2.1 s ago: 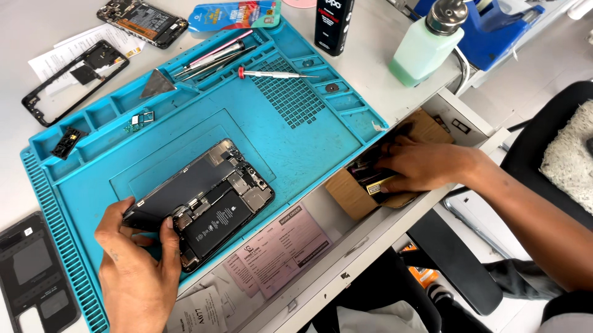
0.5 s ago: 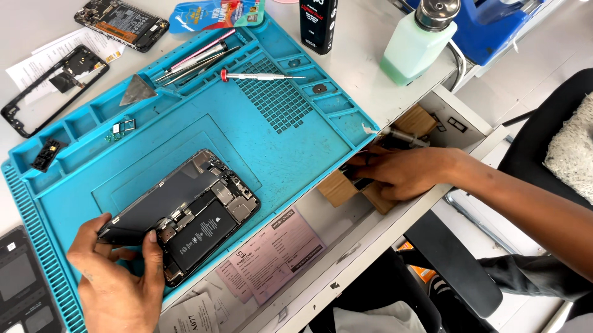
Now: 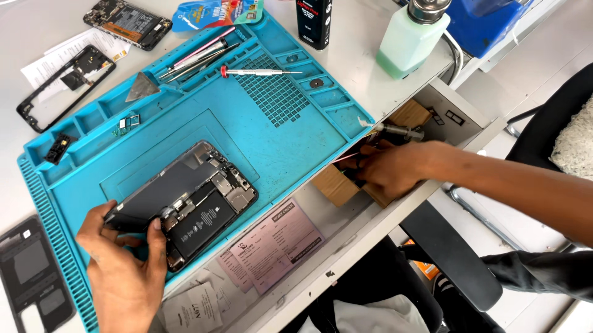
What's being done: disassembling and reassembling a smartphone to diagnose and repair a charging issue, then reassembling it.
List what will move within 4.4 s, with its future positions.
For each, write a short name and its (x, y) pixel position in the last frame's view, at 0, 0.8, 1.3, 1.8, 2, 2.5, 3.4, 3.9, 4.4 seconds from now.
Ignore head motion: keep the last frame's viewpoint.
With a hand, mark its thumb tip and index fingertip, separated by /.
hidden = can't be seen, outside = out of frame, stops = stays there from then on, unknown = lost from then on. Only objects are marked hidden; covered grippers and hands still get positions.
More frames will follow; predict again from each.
opened black iPhone: (185, 205) (187, 207) (181, 213) (182, 209) (178, 209) (176, 212) (160, 225) (155, 226) (158, 221)
blue-capped precision screwdriver: hidden hidden (350, 160) (368, 273) (347, 243) (275, 109) (147, 194) (156, 193) (134, 208)
grey desk drawer: (345, 242) (345, 242) (345, 242) (328, 245) (316, 229) hidden hidden hidden hidden
left hand: (157, 226)/(110, 208) (154, 229)/(112, 208) (146, 230)/(105, 212) (143, 231)/(111, 209) (136, 230)/(104, 208) (138, 227)/(111, 204) (134, 234)/(91, 198) stops
right hand: (385, 187)/(354, 182) (361, 178)/(343, 165) (370, 176)/(346, 165) (347, 273)/(350, 270) (328, 242)/(345, 242) (270, 121)/(276, 106) (160, 219)/(131, 174) (168, 220)/(142, 179) (158, 226)/(107, 202)

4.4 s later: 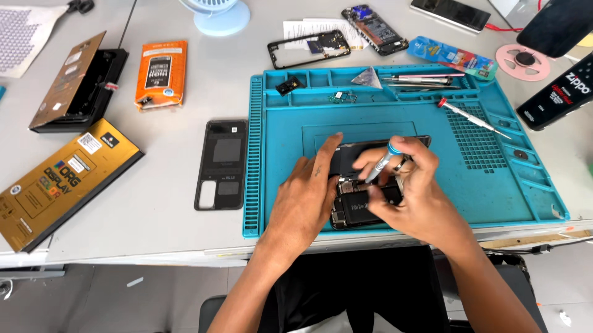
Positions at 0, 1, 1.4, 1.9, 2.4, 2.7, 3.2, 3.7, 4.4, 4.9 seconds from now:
opened black iPhone: (366, 183) (374, 178) (369, 185) (371, 184) (368, 186) (368, 186) (369, 184) (370, 178) (374, 184) (378, 183)
blue-capped precision screwdriver: (382, 164) (398, 179) (405, 167) (400, 171) (394, 163) (394, 168) (388, 173) (377, 182) (447, 174) (460, 169)
right hand: (367, 186)/(390, 148) (364, 201)/(386, 177) (377, 183)/(420, 146) (373, 185)/(410, 153) (374, 179)/(393, 146) (385, 183)/(396, 147) (364, 193)/(388, 149) (353, 199)/(365, 184) (411, 191)/(426, 174) (430, 184)/(441, 171)

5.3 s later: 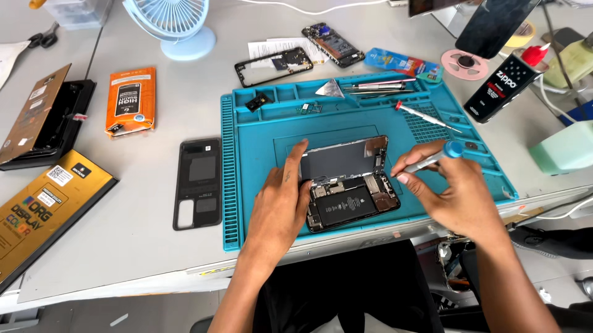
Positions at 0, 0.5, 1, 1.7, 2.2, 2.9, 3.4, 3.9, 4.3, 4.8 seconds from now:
blue-capped precision screwdriver: (425, 163) (418, 157) (422, 155) (398, 160) (392, 161) (381, 158) (397, 161) (360, 195) (404, 178) (407, 175)
left hand: (308, 182)/(303, 142) (319, 182)/(305, 155) (312, 179)/(300, 170) (313, 176)/(299, 168) (310, 176)/(297, 163) (308, 174)/(295, 158) stops
right hand: (399, 177)/(407, 166) (392, 172)/(438, 123) (393, 168)/(437, 132) (380, 172)/(410, 135) (375, 171)/(398, 136) (373, 176)/(379, 132) (376, 180)/(408, 129) (335, 213)/(347, 197) (365, 193)/(389, 166) (381, 184)/(422, 156)

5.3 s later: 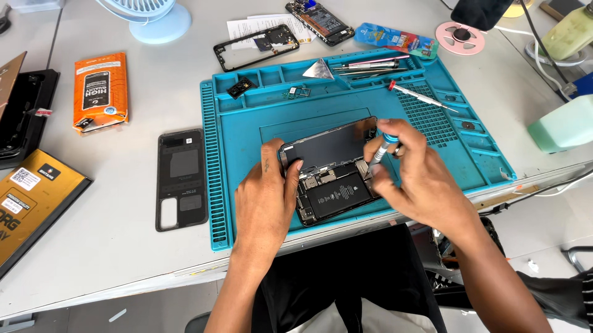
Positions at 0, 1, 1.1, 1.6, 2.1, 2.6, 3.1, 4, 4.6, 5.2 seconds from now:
blue-capped precision screwdriver: (381, 152) (390, 155) (389, 155) (355, 177) (344, 186) (345, 179) (371, 174) (402, 151) (397, 150) (389, 144)
right hand: (373, 170)/(385, 131) (374, 174)/(396, 130) (371, 175)/(398, 129) (335, 200)/(346, 170) (327, 201)/(327, 192) (322, 201)/(332, 183) (336, 189)/(349, 172) (378, 166)/(421, 129) (374, 165)/(413, 128) (379, 162)/(408, 115)

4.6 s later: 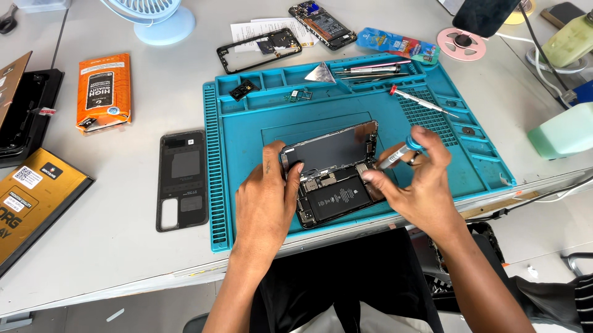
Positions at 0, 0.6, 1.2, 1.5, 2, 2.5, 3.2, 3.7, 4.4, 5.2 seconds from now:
opened black iPhone: (335, 175) (332, 177) (331, 176) (332, 176) (334, 172) (336, 167) (336, 173) (337, 174) (337, 181) (326, 187)
blue-capped precision screwdriver: (396, 155) (386, 150) (391, 155) (394, 156) (388, 163) (350, 182) (400, 146) (417, 142) (436, 137) (436, 137)
left hand: (300, 167)/(282, 149) (300, 167)/(283, 149) (301, 168)/(284, 149) (299, 168)/(283, 150) (299, 165)/(283, 148) (298, 166)/(283, 150) (299, 165)/(283, 148) (298, 166)/(282, 148) (302, 172)/(285, 153) (294, 179)/(276, 161)
right hand: (373, 170)/(411, 134) (377, 167)/(407, 121) (374, 175)/(409, 130) (378, 175)/(416, 127) (359, 187)/(405, 132) (320, 203)/(335, 186) (371, 160)/(414, 127) (424, 134)/(402, 117) outside outside

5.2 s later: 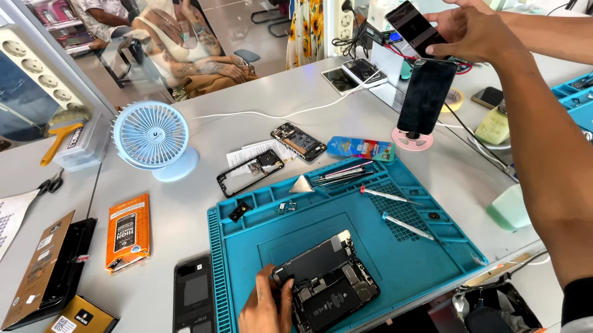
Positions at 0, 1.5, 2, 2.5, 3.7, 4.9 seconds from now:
black smartphone with lit screen: (417, 30) (376, 44) (322, 94) (315, 97) (318, 102) (380, 57)
left hand: (293, 282)/(275, 267) (313, 330)/(302, 304) (309, 125)/(300, 67) (299, 122)/(293, 87) (299, 122)/(294, 93) (339, 63)/(367, 4)
right hand: (431, 55)/(457, 26) (401, 58)/(396, 5) (343, 108)/(337, 65) (350, 102)/(359, 62) (346, 103)/(348, 81) (354, 94)/(377, 91)

